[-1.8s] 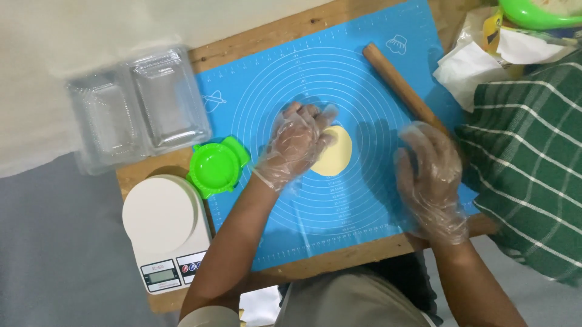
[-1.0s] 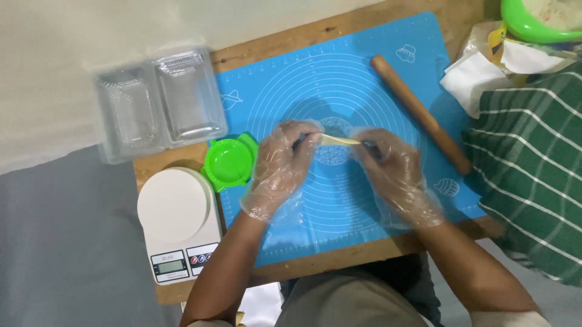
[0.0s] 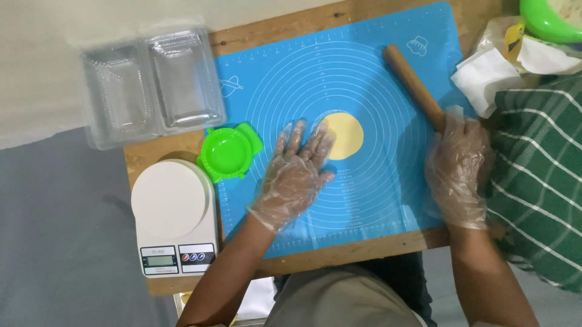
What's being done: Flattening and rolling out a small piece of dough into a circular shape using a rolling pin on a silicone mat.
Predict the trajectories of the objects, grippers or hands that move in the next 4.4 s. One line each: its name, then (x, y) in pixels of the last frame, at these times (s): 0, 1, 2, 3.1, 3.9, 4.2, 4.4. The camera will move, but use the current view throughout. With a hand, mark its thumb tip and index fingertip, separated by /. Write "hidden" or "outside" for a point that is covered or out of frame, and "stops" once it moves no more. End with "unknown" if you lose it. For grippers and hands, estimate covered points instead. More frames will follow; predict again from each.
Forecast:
wooden rolling pin: (431, 108) (363, 131) (351, 153) (353, 141) (360, 145) (350, 137) (344, 128)
left hand: (332, 174)/(333, 134) (333, 137)/(331, 105) (320, 159)/(309, 129) (312, 164)/(315, 136) (317, 173)/(318, 153) (310, 166)/(312, 145) (314, 154)/(310, 128)
right hand: (439, 136)/(452, 111) (381, 139)/(392, 98) (385, 158)/(374, 132) (381, 131)/(380, 94) (395, 144)/(390, 123) (371, 134)/(379, 109) (366, 115)/(375, 108)

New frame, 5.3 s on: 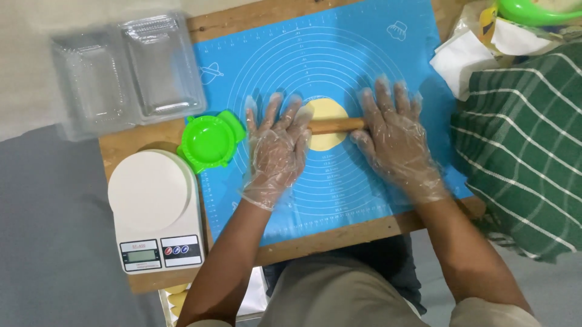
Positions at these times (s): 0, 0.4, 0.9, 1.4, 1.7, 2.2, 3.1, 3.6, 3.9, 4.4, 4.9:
wooden rolling pin: (338, 125) (334, 138) (327, 156) (338, 121) (337, 114) (333, 121) (336, 139) (337, 151) (333, 128) (337, 143) (332, 115)
left hand: (308, 131)/(311, 114) (303, 135)/(306, 113) (292, 150)/(292, 135) (306, 116)/(308, 99) (313, 93)/(315, 62) (307, 107)/(300, 71) (302, 163)/(292, 130) (294, 164)/(293, 149) (302, 138)/(288, 108) (298, 159)/(297, 144) (307, 132)/(300, 108)
right hand: (355, 135)/(365, 95) (353, 166)/(369, 123) (348, 192)/(358, 156) (374, 131)/(374, 121) (364, 122)/(367, 96) (351, 146)/(358, 103) (355, 135)/(353, 102) (368, 149)/(355, 133) (357, 136)/(357, 112) (371, 144)/(355, 121) (352, 103)/(350, 67)

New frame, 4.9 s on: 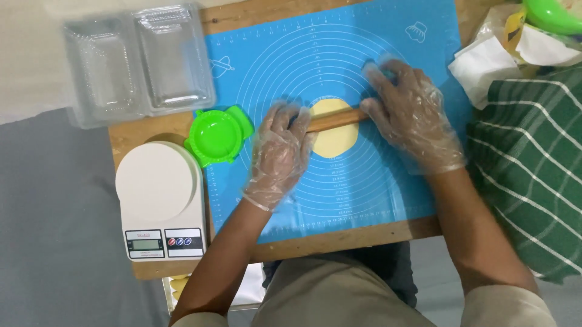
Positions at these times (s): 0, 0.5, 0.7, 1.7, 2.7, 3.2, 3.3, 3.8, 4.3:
wooden rolling pin: (343, 117) (350, 133) (350, 140) (344, 149) (350, 126) (351, 140) (351, 141) (349, 141) (349, 120)
left hand: (315, 133)/(310, 108) (320, 134)/(324, 106) (319, 136)/(323, 112) (303, 152)/(309, 136) (313, 121)/(308, 85) (300, 157)/(308, 132) (297, 165)/(308, 139) (306, 156)/(308, 142) (328, 130)/(323, 105)
right hand: (364, 106)/(365, 69) (370, 151)/(386, 106) (369, 168)/(389, 125) (378, 164)/(376, 132) (366, 132)/(380, 91) (371, 158)/(377, 120) (374, 161)/(377, 122) (378, 147)/(382, 130) (373, 100)/(377, 76)

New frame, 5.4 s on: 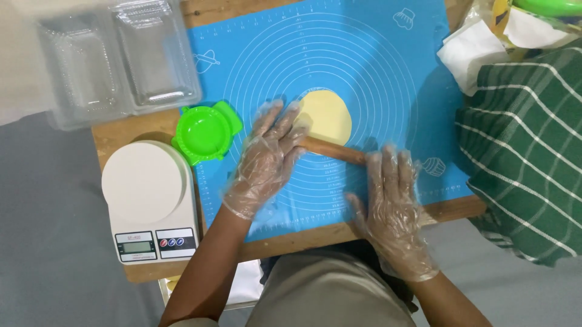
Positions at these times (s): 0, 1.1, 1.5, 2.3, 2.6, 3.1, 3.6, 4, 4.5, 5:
wooden rolling pin: (333, 151) (329, 99) (336, 117) (335, 121) (328, 98) (313, 83) (320, 83) (329, 87) (332, 86) (336, 87)
left hand: (303, 148)/(307, 128) (294, 94)/(285, 59) (312, 121)/(308, 86) (312, 127)/(296, 90) (301, 114)/(283, 78) (285, 108)/(275, 75) (293, 110)/(279, 76) (310, 117)/(296, 79) (327, 104)/(319, 86) (308, 83)/(304, 91)
right hand: (349, 193)/(374, 153) (335, 58)/(336, 19) (358, 103)/(363, 65) (360, 104)/(364, 68) (331, 52)/(330, 7) (284, 30)/outside (305, 23)/outside (328, 46)/(330, 0) (328, 47)/(328, 2) (339, 53)/(336, 14)

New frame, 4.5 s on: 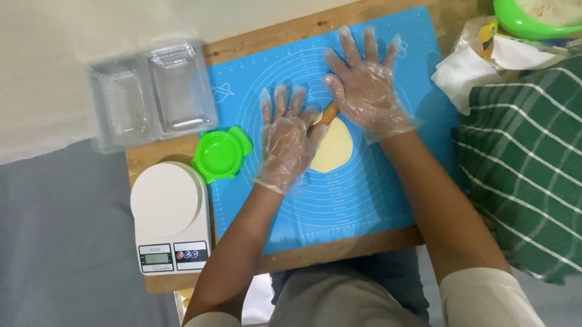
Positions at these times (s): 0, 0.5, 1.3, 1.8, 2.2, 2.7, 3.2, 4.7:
wooden rolling pin: (331, 111) (335, 112) (333, 131) (348, 143) (351, 150) (353, 141) (338, 145) (330, 159)
left hand: (326, 127)/(318, 111) (309, 108)/(307, 115) (307, 108)/(309, 116) (305, 108)/(311, 101) (303, 137)/(304, 124) (309, 151)/(295, 124) (306, 138)/(308, 115) (295, 142)/(291, 120)
right hand: (327, 77)/(324, 41) (336, 82)/(331, 49) (339, 105)/(331, 72) (365, 139)/(365, 102) (375, 149)/(363, 127) (370, 149)/(365, 122) (364, 165)/(376, 148) (356, 189)/(370, 154)

